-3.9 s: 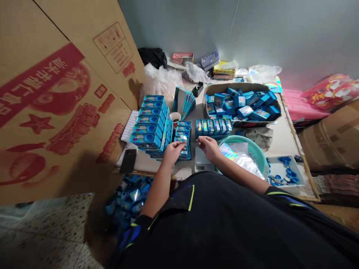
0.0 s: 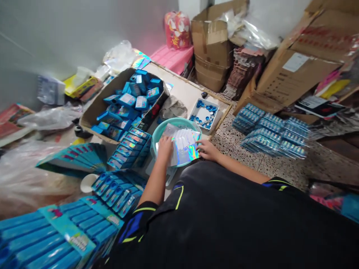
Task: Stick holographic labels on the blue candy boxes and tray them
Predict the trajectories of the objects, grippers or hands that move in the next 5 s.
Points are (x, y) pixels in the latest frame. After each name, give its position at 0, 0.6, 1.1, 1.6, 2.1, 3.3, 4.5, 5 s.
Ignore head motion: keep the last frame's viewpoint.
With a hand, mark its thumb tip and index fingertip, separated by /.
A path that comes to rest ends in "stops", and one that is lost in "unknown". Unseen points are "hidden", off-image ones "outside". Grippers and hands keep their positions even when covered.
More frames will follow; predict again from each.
holographic label sheet: (186, 148) (185, 147) (183, 148) (182, 151) (183, 152) (177, 166) (170, 154) (170, 154)
small holographic label: hidden hidden hidden hidden hidden (123, 189) (126, 199) (121, 205)
left hand: (172, 143)/(173, 140) (177, 145)/(176, 139) (177, 145)/(174, 142) (174, 147)/(172, 145) (173, 152)/(172, 151) (121, 182)/(120, 185) (119, 200)/(121, 200) (139, 203)/(140, 196)
right hand: (200, 153)/(196, 152) (201, 156)/(196, 156) (200, 156)/(196, 156) (200, 156)/(197, 156) (202, 157)/(197, 157) (176, 157)/(171, 157) (131, 197)/(140, 188) (147, 180)/(150, 177)

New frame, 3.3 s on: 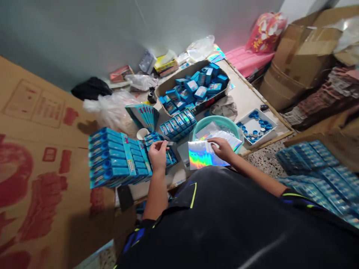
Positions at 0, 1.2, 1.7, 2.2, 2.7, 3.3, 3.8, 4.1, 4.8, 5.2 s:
holographic label sheet: (206, 154) (205, 141) (205, 141) (211, 144) (216, 147) stops
small holographic label: (165, 146) (159, 154) (157, 156) (157, 156) (157, 156) (157, 156) hidden hidden hidden hidden
small holographic label: hidden hidden hidden hidden hidden (208, 152) (151, 145) (157, 143) (158, 146) (156, 152)
left hand: (165, 140)/(163, 142) (155, 152)/(155, 153) (168, 163)/(171, 158) (201, 152)/(204, 150) (213, 138)/(215, 134) (212, 155)/(211, 154) (155, 143)/(153, 146) (154, 141)/(153, 144) (153, 145)/(152, 145) (152, 154)/(153, 150)
right hand: (210, 146)/(206, 143) (162, 155)/(170, 153) (178, 151)/(180, 150) (220, 143)/(222, 133) (220, 150)/(224, 138) (221, 149)/(223, 141) (182, 145)/(181, 138) (157, 142)/(160, 140) (160, 144)/(163, 143) (171, 149)/(177, 147)

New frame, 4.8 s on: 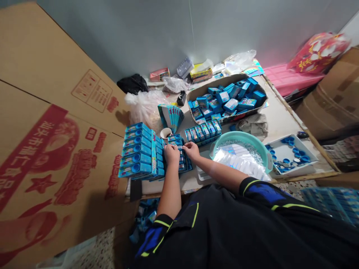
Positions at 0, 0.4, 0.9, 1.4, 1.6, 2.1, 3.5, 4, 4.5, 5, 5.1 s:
small holographic label: hidden hidden hidden hidden hidden hidden (204, 154) (166, 160) (166, 176) (164, 180) (170, 177)
left hand: (175, 145)/(175, 145) (174, 154)/(175, 150) (177, 152)/(177, 154) (175, 149)/(176, 149) (178, 147)/(178, 143) (190, 151)/(193, 145) (203, 148)/(204, 147) (160, 161)/(154, 159) (167, 176)/(161, 175) (167, 181)/(163, 178) (171, 179)/(167, 176)
right hand: (182, 146)/(185, 146) (193, 154)/(198, 153) (236, 161)/(238, 160) (240, 162)/(240, 162) (237, 163)/(238, 164) (233, 166)/(233, 167) (223, 164)/(220, 164) (185, 152)/(186, 151) (181, 158)/(179, 151) (181, 153)/(182, 143) (181, 153)/(183, 142)

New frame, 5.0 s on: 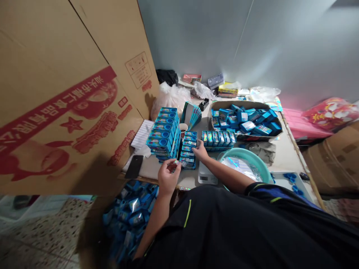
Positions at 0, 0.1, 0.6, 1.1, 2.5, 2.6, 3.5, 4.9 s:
small holographic label: (177, 162) (183, 162) (192, 158) (194, 151) (199, 143) (199, 144) (198, 148) hidden
left hand: (181, 164)/(176, 160) (184, 164)/(180, 161) (192, 159)/(191, 156) (195, 152)/(193, 151) (198, 142)/(189, 142) (198, 143)/(189, 141) (198, 147)/(192, 146) (186, 148)/(188, 140)
right hand: (192, 148)/(195, 140) (192, 148)/(196, 140) (189, 148)/(187, 143) (199, 138)/(195, 137) (204, 147)/(201, 145) (204, 148)/(202, 147) (200, 149)/(200, 149) (198, 146)/(197, 147)

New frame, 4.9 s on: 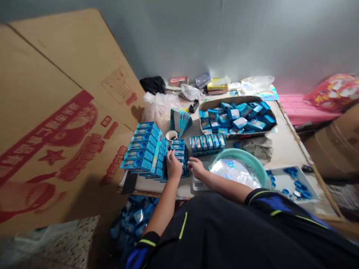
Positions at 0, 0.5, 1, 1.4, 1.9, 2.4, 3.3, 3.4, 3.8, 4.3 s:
holographic label sheet: (233, 172) (233, 175) (237, 177) (236, 173) (224, 182) (214, 183) (209, 167) (211, 167) (237, 171) (236, 180)
left hand: (174, 159)/(176, 150) (227, 166)/(236, 163) (235, 163)/(245, 159) (240, 161)/(239, 160) (224, 169)/(225, 162) (205, 175)/(205, 166) (202, 169)/(207, 162) (202, 171)/(205, 162) (192, 162)/(186, 161) (186, 163)/(180, 163)
right hand: (186, 155)/(186, 156) (243, 180)/(245, 171) (258, 182)/(253, 171) (260, 168)/(257, 162) (228, 166)/(221, 164) (210, 174)/(208, 176) (214, 162)/(212, 165) (216, 159)/(212, 162) (244, 155)/(244, 159) (198, 169)/(197, 156)

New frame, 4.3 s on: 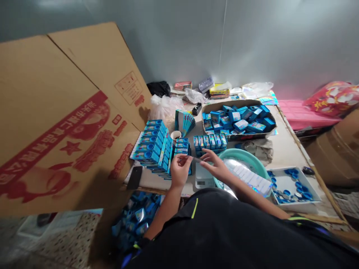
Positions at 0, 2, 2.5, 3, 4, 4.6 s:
tray of blue candy boxes: (182, 152) (180, 156) hidden hidden (179, 168) (179, 168)
small holographic label: (195, 159) hidden hidden hidden (177, 156) hidden
right hand: (201, 163)/(201, 152) (182, 135)/(182, 135) unknown

